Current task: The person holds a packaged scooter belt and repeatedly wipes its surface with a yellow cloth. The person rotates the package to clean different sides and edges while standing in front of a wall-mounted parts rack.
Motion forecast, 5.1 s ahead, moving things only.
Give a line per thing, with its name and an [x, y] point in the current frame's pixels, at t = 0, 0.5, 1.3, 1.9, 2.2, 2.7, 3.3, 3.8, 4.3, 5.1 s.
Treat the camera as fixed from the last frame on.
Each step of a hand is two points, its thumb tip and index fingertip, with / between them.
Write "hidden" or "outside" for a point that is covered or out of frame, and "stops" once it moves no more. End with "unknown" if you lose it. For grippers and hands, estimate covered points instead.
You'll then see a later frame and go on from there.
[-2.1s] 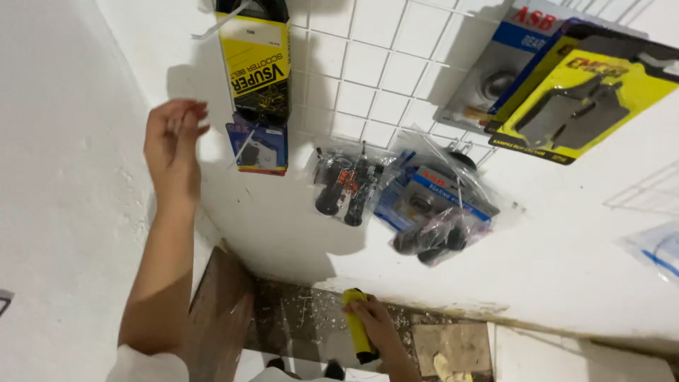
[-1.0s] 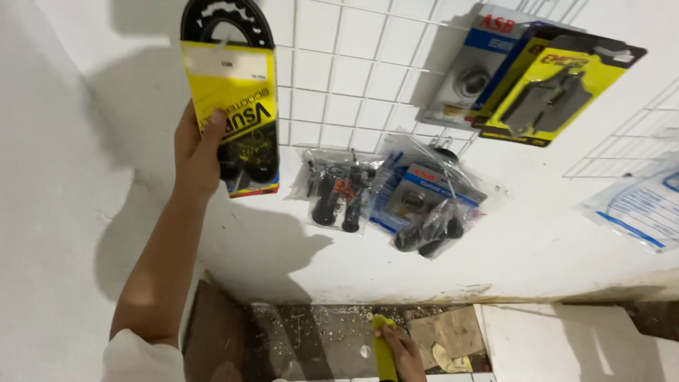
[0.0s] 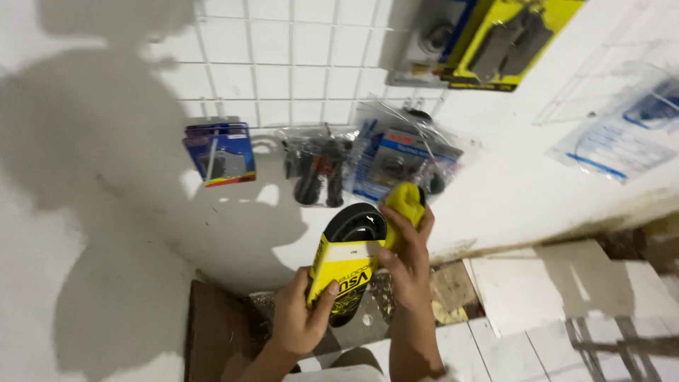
yellow packaged scooter belt: [345, 265] [370, 277] [471, 248] [455, 256] [395, 257] [369, 265] [355, 255] [342, 268] [337, 267] [334, 276]
yellow cloth: [403, 208] [407, 198] [446, 171] [431, 174] [386, 172] [386, 180] [416, 253] [364, 254] [354, 258] [346, 261]
left hand: [334, 284]/[326, 274] [351, 299]/[348, 289] [407, 262]/[445, 250] [408, 273]/[438, 255] [348, 267]/[396, 257] [331, 303]/[363, 273] [348, 305]/[344, 268] [345, 314]/[338, 285] [344, 311]/[337, 285] [337, 323]/[334, 293]
right hand: [383, 246]/[387, 210] [391, 244]/[387, 206] [453, 216]/[441, 185] [439, 216]/[434, 192] [392, 219]/[379, 189] [380, 240]/[367, 207] [410, 261]/[470, 235] [367, 272]/[372, 242] [358, 274]/[360, 251] [354, 277]/[358, 251]

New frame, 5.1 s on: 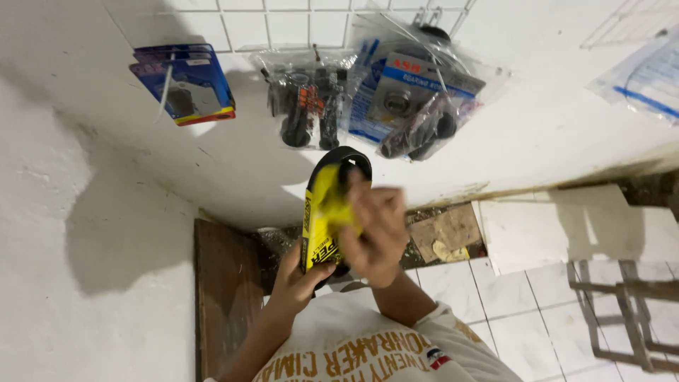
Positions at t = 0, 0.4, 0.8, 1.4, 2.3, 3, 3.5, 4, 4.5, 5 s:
yellow packaged scooter belt: [327, 218] [339, 219] [347, 218] [367, 200] [330, 217] [331, 216] [337, 223] [333, 222] [332, 218] [330, 217]
yellow cloth: [338, 199] [366, 195] [378, 192] [378, 200] [345, 199] [343, 207] [364, 196] [358, 198] [364, 190] [366, 187]
left hand: [331, 267]/[329, 237] [340, 268]/[340, 244] [348, 267]/[347, 239] [370, 251]/[363, 223] [330, 266]/[330, 240] [332, 268]/[333, 243] [338, 274]/[339, 246] [336, 273]/[333, 241] [332, 269]/[334, 243] [330, 268]/[330, 238]
right hand: [347, 218]/[351, 188] [363, 220]/[378, 186] [369, 216]/[386, 183] [388, 216]/[399, 181] [347, 221]/[353, 188] [350, 226]/[361, 192] [369, 217]/[382, 182] [365, 216]/[377, 183] [367, 212]/[382, 178] [368, 204]/[384, 169]

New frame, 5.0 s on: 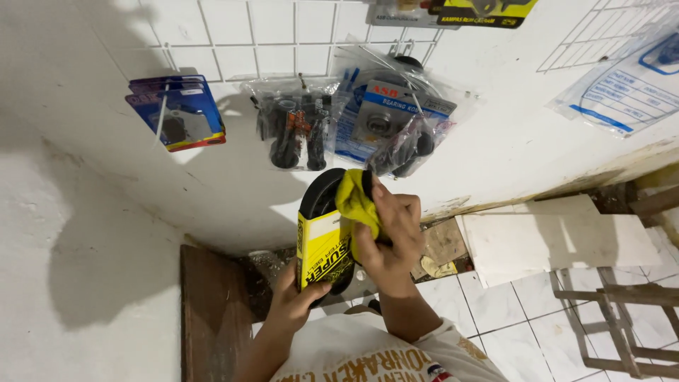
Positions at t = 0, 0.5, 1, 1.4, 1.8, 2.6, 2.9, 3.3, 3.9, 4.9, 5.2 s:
yellow packaged scooter belt: [324, 236] [315, 228] [322, 231] [320, 228] [313, 233] [324, 233] [325, 237] [318, 229] [319, 217] [340, 217] [346, 214]
yellow cloth: [359, 205] [349, 215] [338, 207] [316, 224] [345, 208] [316, 240] [345, 205] [353, 217] [310, 237] [326, 241] [354, 223]
left hand: [327, 285]/[325, 256] [313, 279]/[313, 245] [328, 276]/[324, 251] [322, 278]/[320, 253] [318, 282]/[314, 250] [324, 283]/[320, 257] [334, 286]/[326, 256] [324, 280]/[316, 249] [314, 271]/[310, 241] [338, 267]/[334, 242] [349, 269]/[344, 241]
right hand: [361, 221]/[374, 188] [358, 233]/[364, 201] [348, 225]/[353, 194] [328, 240]/[328, 214] [352, 225]/[363, 192] [328, 255]/[327, 229] [348, 229]/[356, 196] [363, 234]/[368, 202] [319, 255]/[322, 227] [338, 258]/[332, 232] [360, 242]/[359, 210]

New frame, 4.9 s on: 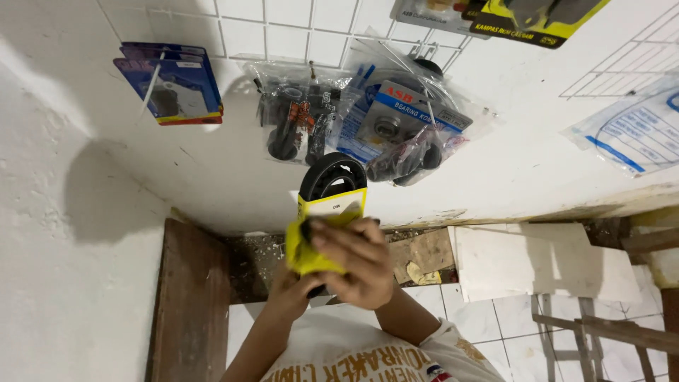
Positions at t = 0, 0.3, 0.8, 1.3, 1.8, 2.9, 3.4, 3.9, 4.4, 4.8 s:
yellow packaged scooter belt: [330, 220] [337, 217] [323, 213] [303, 215] [306, 221] [317, 230] [317, 227] [313, 229] [312, 230] [317, 226]
yellow cloth: [310, 247] [341, 232] [321, 230] [302, 248] [334, 230] [353, 227] [340, 233] [334, 233] [318, 232] [288, 261]
left hand: [321, 271]/[321, 245] [332, 275]/[331, 244] [314, 267]/[313, 232] [292, 269]/[298, 235] [295, 277]/[301, 241] [306, 286]/[314, 245] [300, 292]/[308, 245] [299, 294]/[307, 252] [299, 292]/[306, 248] [299, 290]/[308, 254]
right hand: [319, 266]/[316, 239] [345, 253]/[348, 220] [334, 249]/[338, 218] [315, 267]/[317, 235] [343, 248]/[350, 219] [352, 250]/[358, 218] [346, 259]/[345, 231] [339, 257]/[340, 228] [320, 259]/[320, 229] [300, 278]/[292, 250]

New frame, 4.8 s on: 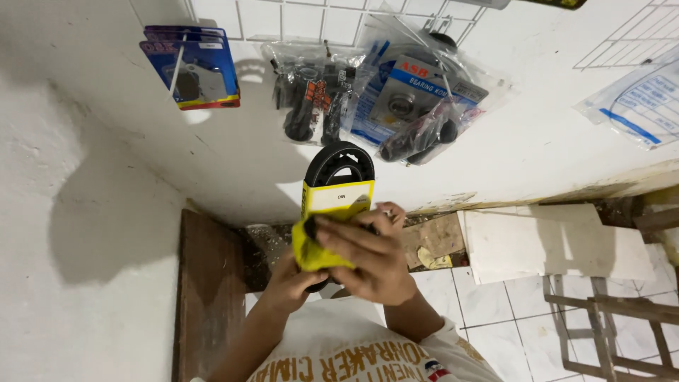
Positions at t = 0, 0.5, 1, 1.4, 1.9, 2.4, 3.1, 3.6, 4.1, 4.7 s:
yellow packaged scooter belt: [336, 210] [334, 219] [340, 218] [335, 216] [348, 216] [332, 204] [326, 207] [321, 196] [336, 191] [345, 205]
yellow cloth: [316, 244] [301, 261] [313, 238] [331, 237] [327, 238] [293, 245] [324, 195] [299, 238] [335, 242] [380, 196]
left hand: [322, 274]/[328, 238] [317, 279]/[318, 239] [320, 282]/[326, 243] [321, 281]/[325, 240] [326, 277]/[332, 238] [316, 269]/[319, 230] [310, 266]/[320, 231] [309, 259]/[309, 217] [328, 263]/[329, 213] [318, 257]/[335, 218]
right hand: [328, 261]/[321, 233] [314, 280]/[305, 253] [325, 259]/[323, 227] [343, 255]/[343, 226] [340, 254]/[338, 222] [314, 261]/[305, 228] [325, 218]/[323, 185] [317, 249]/[307, 226] [349, 251]/[338, 229] [390, 214]/[392, 177]

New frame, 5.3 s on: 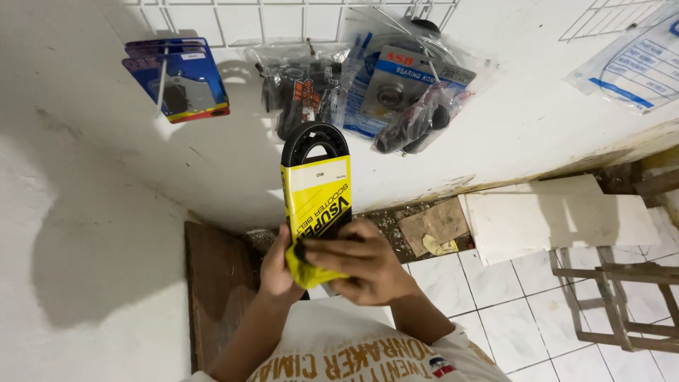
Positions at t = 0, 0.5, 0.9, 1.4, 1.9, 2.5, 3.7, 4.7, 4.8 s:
yellow packaged scooter belt: [318, 195] [308, 196] [311, 196] [317, 194] [319, 186] [314, 175] [281, 169] [290, 171] [291, 173]
yellow cloth: [308, 267] [298, 254] [311, 244] [335, 239] [326, 272] [321, 263] [332, 221] [295, 253] [310, 238]
left hand: [283, 226]/[318, 216] [272, 227]/[305, 217] [278, 228]/[309, 218] [283, 227]/[321, 215] [283, 217]/[324, 201] [279, 206]/[322, 193] [250, 202]/[285, 185] [266, 212]/[294, 191] [271, 215]/[295, 195]
right hand: [328, 278]/[314, 251] [315, 267]/[304, 241] [321, 268]/[314, 239] [339, 258]/[331, 234] [342, 281]/[328, 263] [341, 273]/[323, 252] [346, 231]/[336, 207] [317, 258]/[307, 231] [323, 251]/[312, 225]

